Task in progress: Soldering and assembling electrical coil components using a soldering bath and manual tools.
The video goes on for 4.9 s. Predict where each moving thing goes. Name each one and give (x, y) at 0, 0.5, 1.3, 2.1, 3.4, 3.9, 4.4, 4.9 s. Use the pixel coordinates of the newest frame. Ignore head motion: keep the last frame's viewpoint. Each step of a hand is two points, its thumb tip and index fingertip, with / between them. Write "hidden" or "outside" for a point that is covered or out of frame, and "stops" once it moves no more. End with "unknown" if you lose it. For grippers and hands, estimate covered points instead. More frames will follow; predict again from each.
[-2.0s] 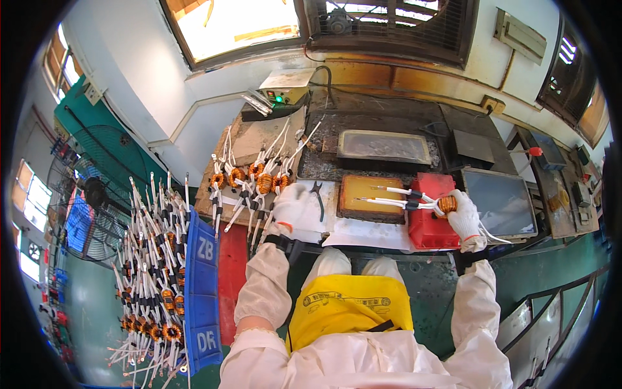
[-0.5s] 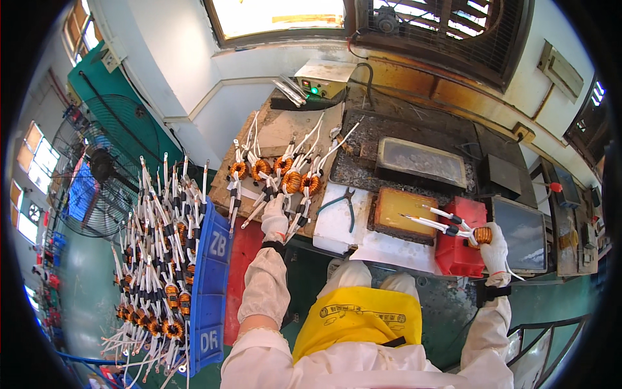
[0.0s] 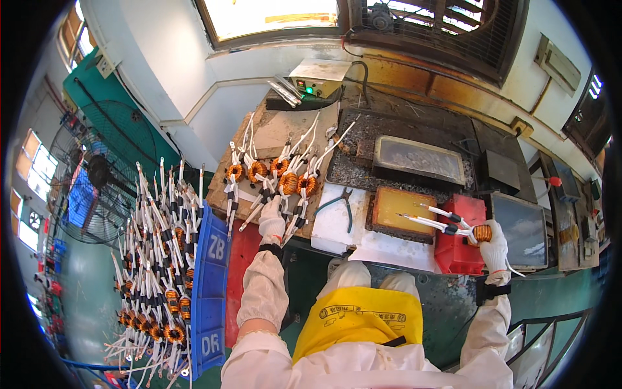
copper toroidal coil with white leads: (481, 233) (479, 234) (477, 232) (471, 235) (463, 231) stops
copper toroidal coil with white leads: (288, 184) (286, 181) (285, 173) (442, 181) (472, 217) stops
left hand: (277, 211)/(278, 197) (300, 191)/(280, 179) (281, 178)/(282, 178) (437, 193)/(428, 174) (446, 225)/(451, 205) (453, 218)/(455, 202) (455, 215)/(459, 191) (460, 214)/(460, 191)
right hand: (485, 241)/(486, 227) (482, 241)/(484, 228) (477, 241)/(481, 225) (475, 243)/(480, 225) (466, 240)/(482, 219) (468, 235)/(482, 204) stops

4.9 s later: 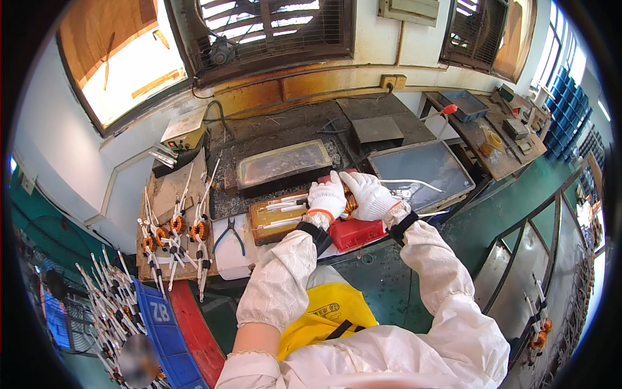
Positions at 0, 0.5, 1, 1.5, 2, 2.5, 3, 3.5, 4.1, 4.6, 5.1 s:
left hand: (338, 192)/(330, 172) (336, 208)/(328, 186) (333, 220)/(331, 203) (319, 213)/(316, 206) (321, 225)/(318, 221) (295, 211)/(298, 204) (302, 196)/(304, 192) (275, 195)/(293, 200) (324, 203)/(321, 195) (330, 198)/(327, 196) (330, 198)/(327, 195)

